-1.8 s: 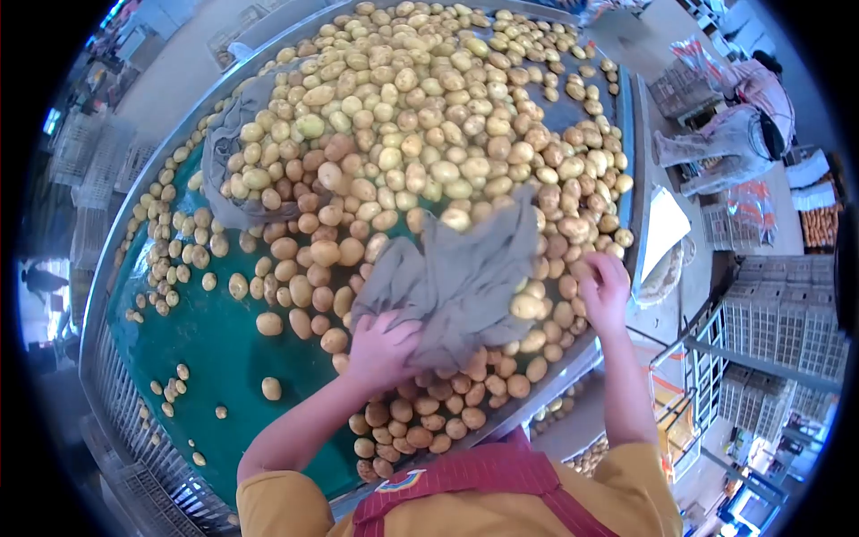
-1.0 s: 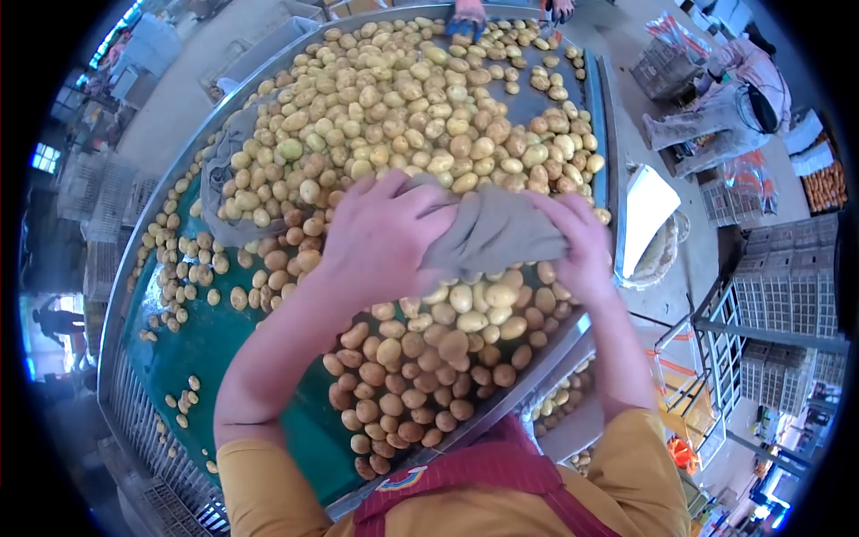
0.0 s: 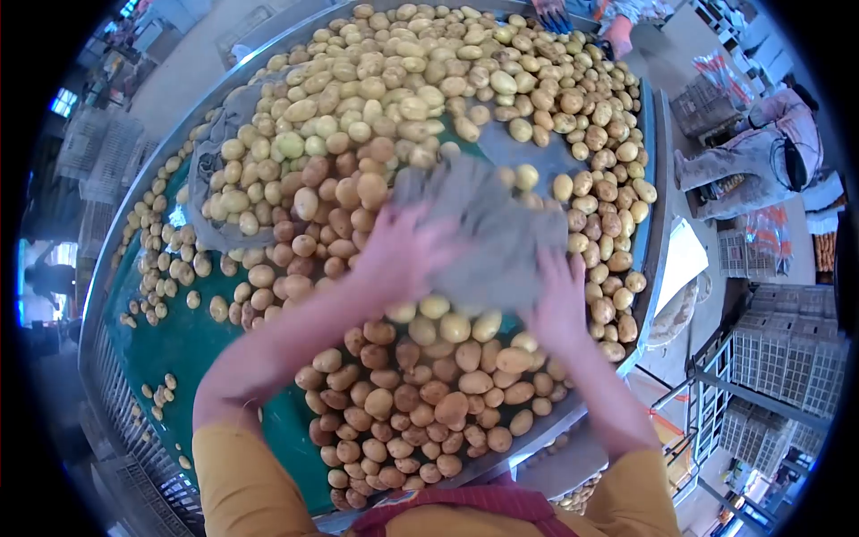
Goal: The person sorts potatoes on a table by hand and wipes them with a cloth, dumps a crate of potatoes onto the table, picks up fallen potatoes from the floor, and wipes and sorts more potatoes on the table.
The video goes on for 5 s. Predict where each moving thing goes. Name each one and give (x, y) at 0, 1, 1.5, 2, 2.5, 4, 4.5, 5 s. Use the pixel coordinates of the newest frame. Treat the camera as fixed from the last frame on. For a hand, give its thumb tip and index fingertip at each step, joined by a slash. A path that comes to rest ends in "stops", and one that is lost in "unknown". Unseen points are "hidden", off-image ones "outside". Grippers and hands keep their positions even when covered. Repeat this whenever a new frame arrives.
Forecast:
grey-brown wiping cloth: (483, 235) (363, 432) (380, 442) (380, 442) (380, 442) (380, 442) (367, 426) (349, 458)
handful of small potatoes: hidden hidden (510, 279) (545, 335) (538, 364) (590, 420) (657, 438) hidden
left hand: (427, 274)/(461, 242) (323, 490)/(325, 456) (471, 213)/(477, 205) (451, 211)/(438, 187) (466, 242)/(472, 229) (574, 445)/(608, 410) (365, 501)/(368, 465) (316, 498)/(324, 484)
right hand: (528, 304)/(529, 263) (486, 248)/(491, 234) (513, 279)/(505, 282) (562, 317)/(548, 308) (555, 345)/(536, 337) (624, 420)/(620, 394) (674, 440)/(671, 430) (380, 466)/(336, 451)

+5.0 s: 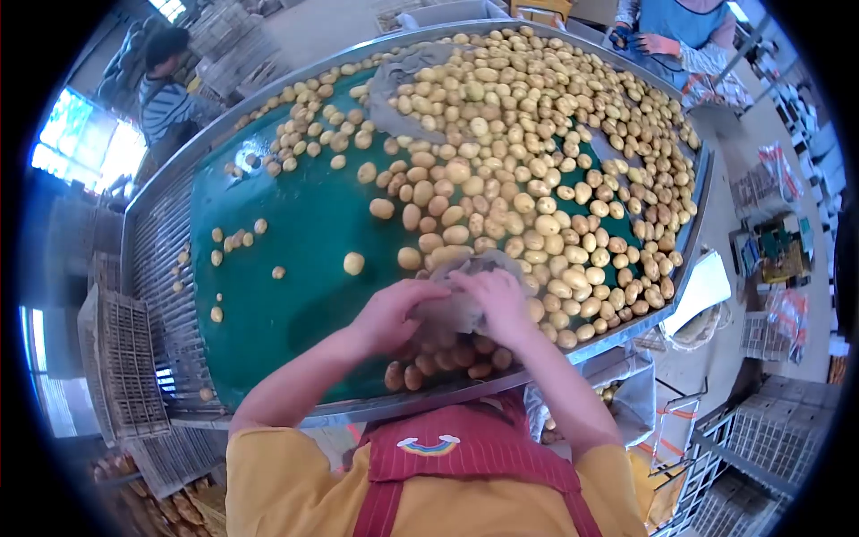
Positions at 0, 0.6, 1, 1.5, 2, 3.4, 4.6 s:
grey-brown wiping cloth: (454, 302) (492, 116) (491, 108) (531, 254) (526, 270) (519, 275) (519, 275)
left hand: (417, 318)/(445, 293) (434, 149)/(453, 122) (476, 126)/(477, 93) (523, 317)/(541, 279) (484, 291)/(501, 266) (458, 175)/(465, 171) (506, 178)/(505, 172)
right hand: (480, 314)/(460, 277) (535, 152)/(498, 115) (515, 126)/(505, 99) (590, 274)/(566, 257) (503, 149)/(490, 141) (544, 169)/(536, 159) (588, 171)/(591, 162)

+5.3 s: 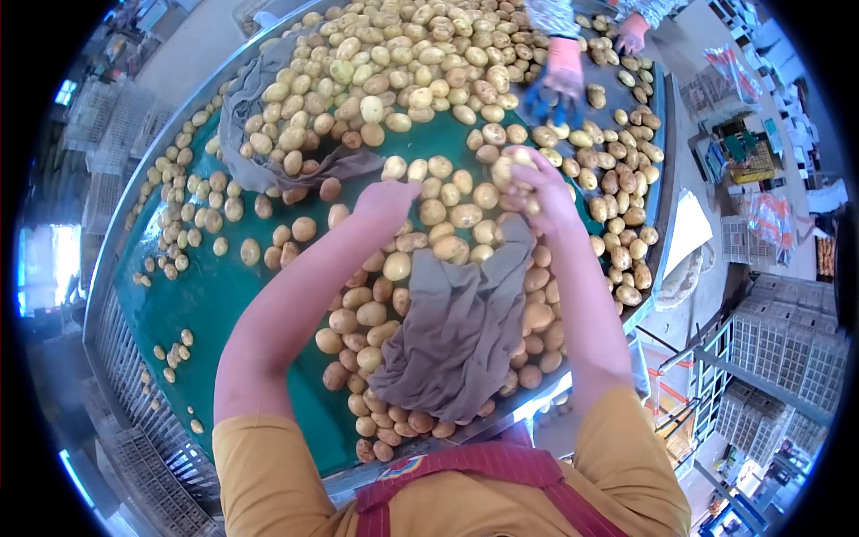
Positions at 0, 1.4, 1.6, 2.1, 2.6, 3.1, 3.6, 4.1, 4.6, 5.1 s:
grey-brown wiping cloth: (454, 329) (454, 329) (454, 329) (454, 329) (477, 327) (453, 388) (380, 414) (500, 194) (317, 382) (149, 493)
handful of small potatoes: (518, 177) (689, 403) hidden hidden hidden hidden hidden hidden hidden hidden
handful of small potatoes: hidden (459, 121) (510, 221) (595, 433) (676, 420) hidden hidden hidden hidden hidden
left hand: (404, 204)/(409, 196) (461, 139)/(472, 119) (510, 234)/(533, 212) (582, 447)/(611, 424) (474, 409)/(486, 364) (401, 439)/(430, 428) (368, 415)/(381, 396) (483, 188)/(503, 163) (290, 356)/(285, 335) (166, 484)/(151, 477)
right hand: (514, 167)/(506, 153) (701, 409)/(688, 392) (680, 387)/(673, 371) (615, 417)/(611, 395) (684, 430)/(673, 415) (458, 394)/(430, 360) (436, 444)/(407, 424) (550, 216)/(534, 174) (408, 301)/(369, 263) (150, 438)/(140, 444)

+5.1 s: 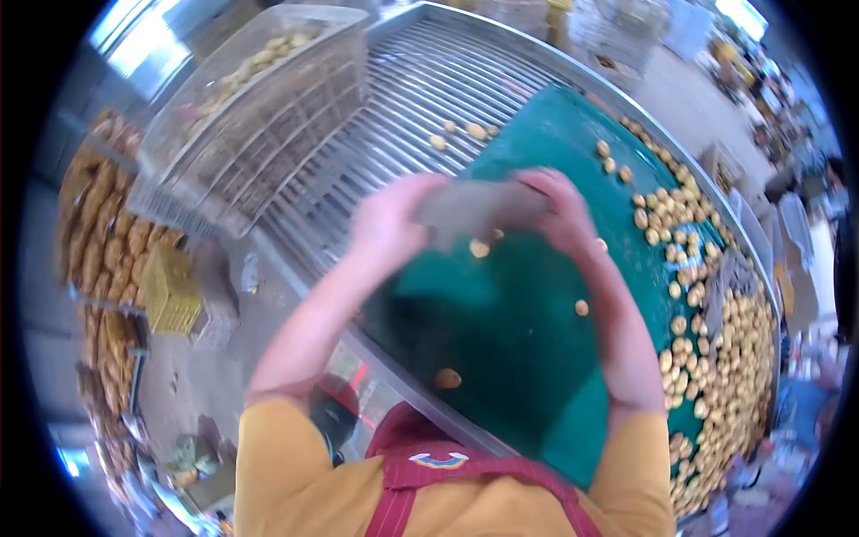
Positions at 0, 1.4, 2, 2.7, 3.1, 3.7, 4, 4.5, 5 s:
grey-brown wiping cloth: (481, 211) (414, 218) (482, 347) (632, 451) stops
white plastic crate: (255, 118) (255, 118) (255, 118) (263, 117) (272, 124) (295, 190) (341, 233) (359, 232) (364, 226)
crate load of potatoes: (255, 70) (255, 70) (255, 70) (255, 70) (199, 98) (175, 146) (242, 214) (357, 229) (417, 248)
left hand: (435, 221)/(444, 184) (370, 224)/(381, 197) (513, 412)/(502, 391) (179, 167)/(171, 153) (165, 168)/(166, 180) (124, 250)/(135, 259) (137, 326)/(150, 319) unknown
right hand: (531, 206)/(516, 179) (455, 246)/(444, 222) (553, 364)/(540, 363) (541, 196)/(542, 192) (360, 10)/(360, 9) (426, 142)/(429, 111) (532, 266)/(548, 220) (546, 236)/(562, 208) (586, 296)/(585, 251)

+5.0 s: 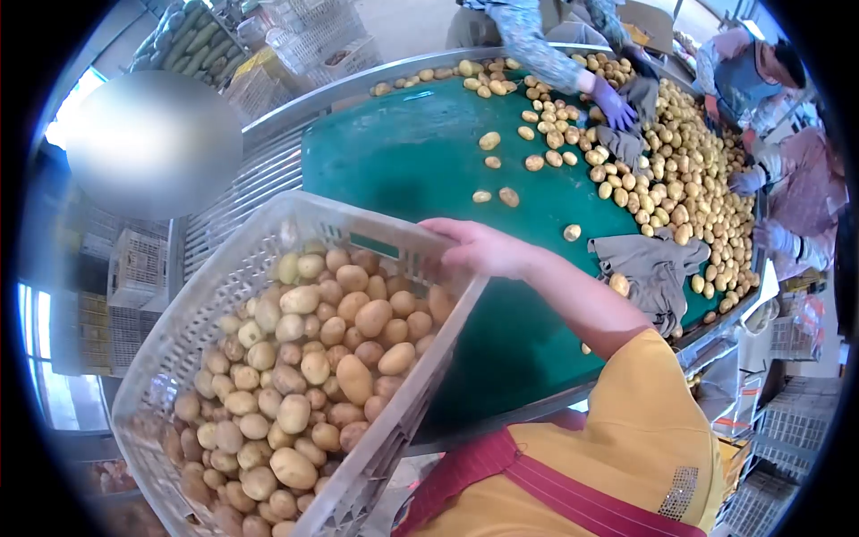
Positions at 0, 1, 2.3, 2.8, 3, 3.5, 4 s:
white plastic crate: (295, 376) (311, 301) (313, 70) (271, 152) (281, 234) (270, 474) outside
crate load of potatoes: (295, 383) (532, 198) (657, 200) (664, 218) stops
right hand: (447, 263)/(412, 235) (559, 269)/(542, 271) (574, 289)/(561, 281) (583, 284)/(559, 268) (577, 278)/(547, 284) (421, 438)/(359, 400) outside

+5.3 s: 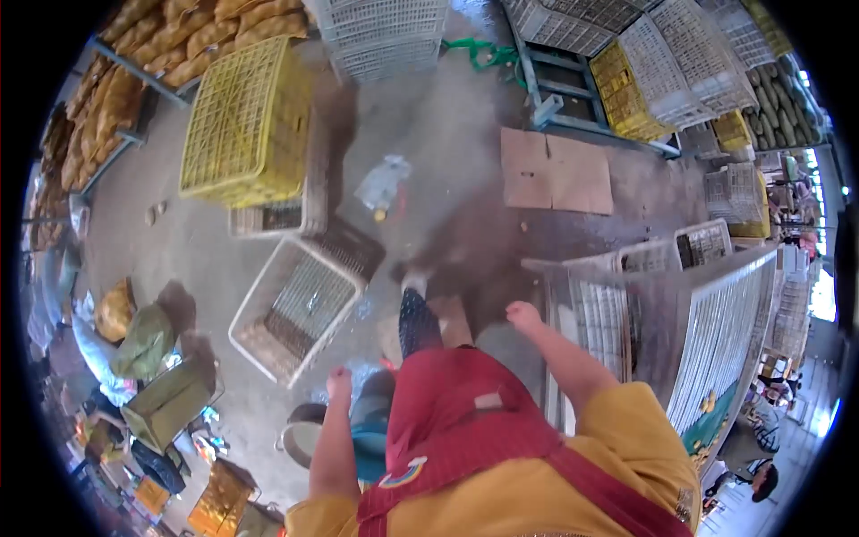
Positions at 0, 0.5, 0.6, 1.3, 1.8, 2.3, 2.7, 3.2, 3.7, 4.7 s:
small brownish potato: hidden (521, 220) (521, 220) (503, 217) (478, 216) (468, 246) (509, 262) (685, 437) hidden hidden
small yellow potato: (380, 213) (380, 213) (380, 213) (380, 213) (414, 231) (451, 247) hidden hidden hidden hidden
left hand: (343, 369)/(345, 369) (383, 226)/(369, 215) (382, 226)/(369, 213) (388, 237)/(381, 228) (421, 238)/(419, 231) (458, 245)/(455, 242) (465, 240)/(470, 235) (510, 269)/(516, 261) (694, 419)/(708, 408) (660, 495)/(668, 493)
right hand: (504, 313)/(503, 310) (522, 240)/(522, 237) (522, 240)/(524, 236) (506, 212)/(505, 209) (488, 205)/(479, 207) (473, 233)/(464, 243) (496, 264)/(497, 256) (673, 441)/(693, 435) (626, 523)/(634, 527) (615, 528)/(620, 527)

